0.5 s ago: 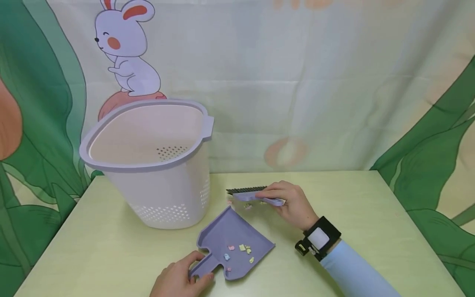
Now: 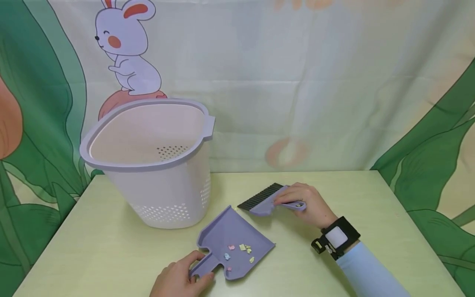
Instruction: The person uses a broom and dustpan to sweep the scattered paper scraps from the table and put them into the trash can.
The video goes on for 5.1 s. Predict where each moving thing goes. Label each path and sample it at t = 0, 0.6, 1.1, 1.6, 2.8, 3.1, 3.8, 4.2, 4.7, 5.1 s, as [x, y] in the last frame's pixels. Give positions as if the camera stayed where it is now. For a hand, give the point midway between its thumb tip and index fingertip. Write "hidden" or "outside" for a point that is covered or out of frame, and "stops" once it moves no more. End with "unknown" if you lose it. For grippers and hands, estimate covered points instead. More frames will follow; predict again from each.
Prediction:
purple plastic dustpan: [233, 243] [233, 243] [232, 243] [232, 244] [235, 249] [237, 251] [238, 257] stops
purple hand broom with black bristles: [269, 202] [292, 189] [263, 201] [250, 227] [255, 227] [255, 237] [275, 219] [251, 236] [285, 238] [325, 238]
small colorful paper scraps: [239, 251] [239, 251] [239, 251] [237, 251] [240, 257] [241, 261] [240, 266] stops
left hand: [211, 253] [210, 254] [210, 254] [211, 254] [212, 258] [212, 259] stops
right hand: [270, 198] [285, 184] [256, 195] [245, 208] [248, 217] [251, 214] [268, 213] [246, 227] [283, 205] [323, 207]

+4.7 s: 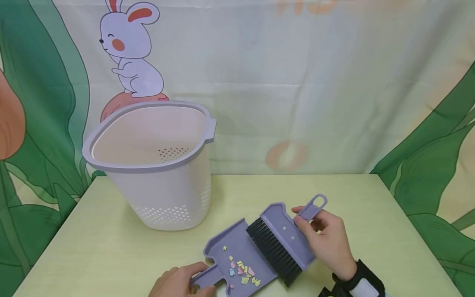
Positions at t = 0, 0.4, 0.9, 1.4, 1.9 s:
purple plastic dustpan: [240, 260] [240, 259] [239, 259] [239, 242] hidden
purple hand broom with black bristles: [285, 240] [325, 241] [339, 246] [341, 248] hidden
small colorful paper scraps: [242, 270] [241, 269] [239, 268] [238, 254] hidden
left hand: [212, 267] [211, 265] [211, 260] [206, 248] unknown
right hand: [283, 207] [324, 210] [342, 220] [343, 222] unknown

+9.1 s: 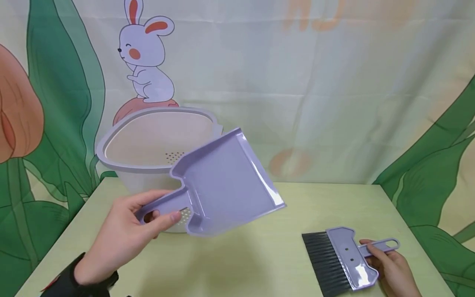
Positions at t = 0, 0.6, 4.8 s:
purple plastic dustpan: [223, 185] [242, 243] [247, 265]
purple hand broom with black bristles: [342, 259] [343, 259] [245, 268]
left hand: [181, 199] [207, 245] [224, 285]
right hand: [344, 231] [344, 231] [255, 276]

